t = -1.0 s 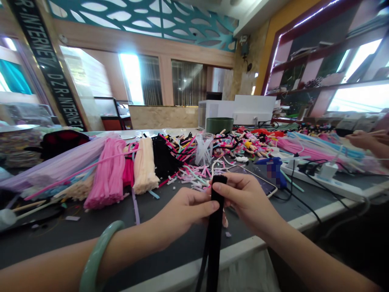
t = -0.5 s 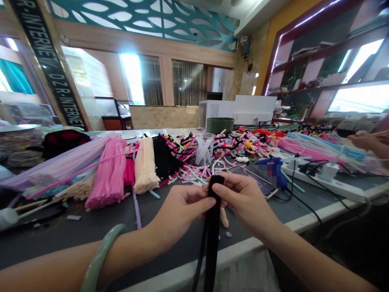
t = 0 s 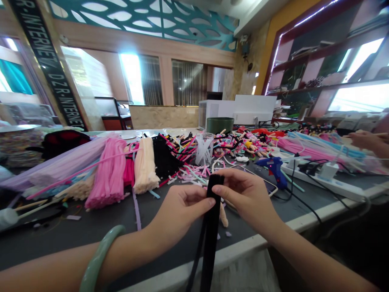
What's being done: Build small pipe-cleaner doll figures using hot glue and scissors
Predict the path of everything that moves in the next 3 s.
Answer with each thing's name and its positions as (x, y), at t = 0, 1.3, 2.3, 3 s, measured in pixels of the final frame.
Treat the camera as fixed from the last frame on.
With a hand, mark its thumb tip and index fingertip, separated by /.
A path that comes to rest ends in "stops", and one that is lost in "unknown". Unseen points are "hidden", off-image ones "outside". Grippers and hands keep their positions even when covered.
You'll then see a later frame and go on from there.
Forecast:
left hand: (220, 201)/(226, 210) (220, 208)/(208, 199) (220, 204)/(226, 199) (212, 196)/(219, 190)
right hand: (213, 187)/(212, 178) (213, 189)/(213, 179) (242, 161)/(236, 155) (240, 170)/(234, 161)

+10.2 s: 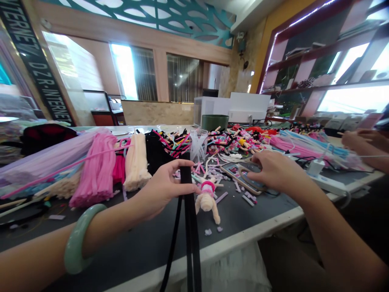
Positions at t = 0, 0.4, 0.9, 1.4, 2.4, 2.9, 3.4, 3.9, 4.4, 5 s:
bundle of black pipe cleaners: (191, 227) (190, 227) (188, 222) (182, 219) (184, 219) (192, 225) (190, 225) (192, 223) (187, 223) (192, 231)
beige-handled scissors: (246, 165) (253, 160) (264, 140) (247, 173) (240, 170) (229, 157) (222, 163) (222, 164) (221, 164) (227, 160)
left hand: (203, 189)/(196, 165) (202, 188)/(193, 162) (196, 188)/(192, 160) (194, 182)/(190, 155) (191, 179)/(193, 160) (202, 208)/(212, 187) (204, 210)/(213, 187) (202, 208)/(211, 185) (203, 212)/(212, 186) (211, 224)/(221, 200)
right hand: (248, 172)/(255, 170) (251, 162)/(251, 165) (249, 154)/(261, 144) (239, 189)/(242, 171) (232, 183)/(236, 176) (220, 176)/(221, 160) (215, 183)/(216, 166) (214, 186)/(215, 165) (213, 185)/(214, 166) (216, 179)/(222, 166)

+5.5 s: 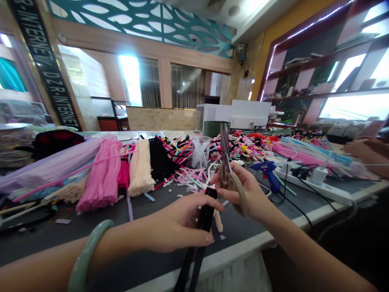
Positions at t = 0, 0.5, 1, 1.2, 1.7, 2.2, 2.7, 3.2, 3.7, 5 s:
bundle of black pipe cleaners: (199, 238) (198, 241) (196, 243) (198, 243) (195, 227) (201, 233) (205, 237) (208, 238) (204, 236) (201, 236)
beige-handled scissors: (228, 169) (224, 173) (222, 176) (227, 173) (255, 151) (247, 157) (236, 163) (238, 161) (238, 160) (232, 167)
left hand: (214, 241)/(227, 214) (216, 248)/(232, 222) (212, 253)/(228, 228) (215, 260)/(229, 228) (224, 240)/(214, 225) (219, 210)/(215, 193) (218, 211)/(208, 210) (223, 224)/(224, 236) (215, 213)/(219, 237) (213, 215)/(219, 224)
right hand: (218, 190)/(222, 176) (218, 197)/(217, 179) (216, 202)/(218, 184) (220, 199)/(223, 180) (238, 170)/(244, 158) (230, 177)/(235, 164) (224, 184)/(228, 172) (226, 182)/(230, 169) (226, 181)/(230, 168) (219, 185)/(224, 172)

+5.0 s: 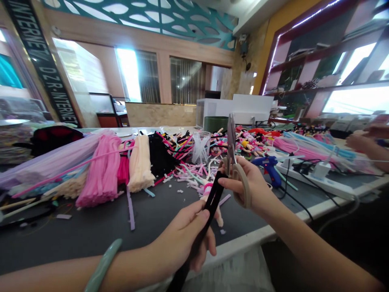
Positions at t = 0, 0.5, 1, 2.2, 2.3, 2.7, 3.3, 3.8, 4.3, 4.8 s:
bundle of black pipe cleaners: (201, 231) (206, 231) (209, 232) (211, 228) (211, 228) (211, 228) (209, 227) (210, 228) stops
beige-handled scissors: (233, 161) (234, 160) (231, 163) (254, 147) (254, 147) (247, 151) (252, 146) (247, 158) (251, 153) (254, 149)
left hand: (213, 210)/(219, 219) (221, 218)/(222, 230) (224, 222)/(222, 232) (227, 230)/(224, 230) (227, 229)/(224, 230) (228, 228)/(224, 227) (226, 224)/(223, 225) (227, 229)/(224, 228) (227, 227)/(225, 230) (225, 227)/(226, 234)
right hand: (219, 180)/(224, 167) (220, 179)/(224, 165) (217, 182)/(224, 169) (236, 161)/(243, 154) (236, 161)/(242, 153) (230, 166)/(236, 159) (239, 162)/(243, 154) (237, 177)/(244, 165) (240, 171)/(243, 160) (242, 167)/(247, 155)

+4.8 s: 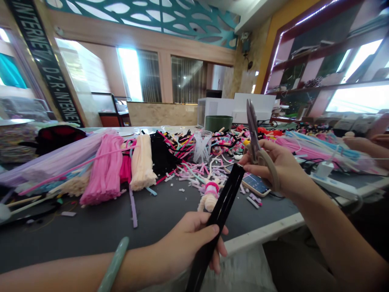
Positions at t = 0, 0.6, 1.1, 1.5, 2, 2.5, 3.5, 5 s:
bundle of black pipe cleaners: (215, 227) (212, 227) (206, 223) (207, 225) (207, 226) (204, 229) (207, 227) (201, 236)
beige-handled scissors: (257, 148) (253, 147) (238, 159) (236, 160) (232, 163) (227, 167) (229, 166) (224, 171)
left hand: (226, 226)/(228, 232) (225, 223)/(223, 234) (217, 213)/(221, 222) (220, 214)/(221, 224) (212, 201)/(219, 210) (213, 194)/(218, 200) (221, 204)/(221, 212) (213, 203)/(217, 218)
right hand: (244, 166)/(249, 154) (239, 158)/(245, 154) (224, 170)/(228, 169) (221, 177)/(228, 170) (219, 182)/(224, 170) (214, 185)/(221, 174) (213, 184)/(221, 172) (208, 193)/(215, 177)

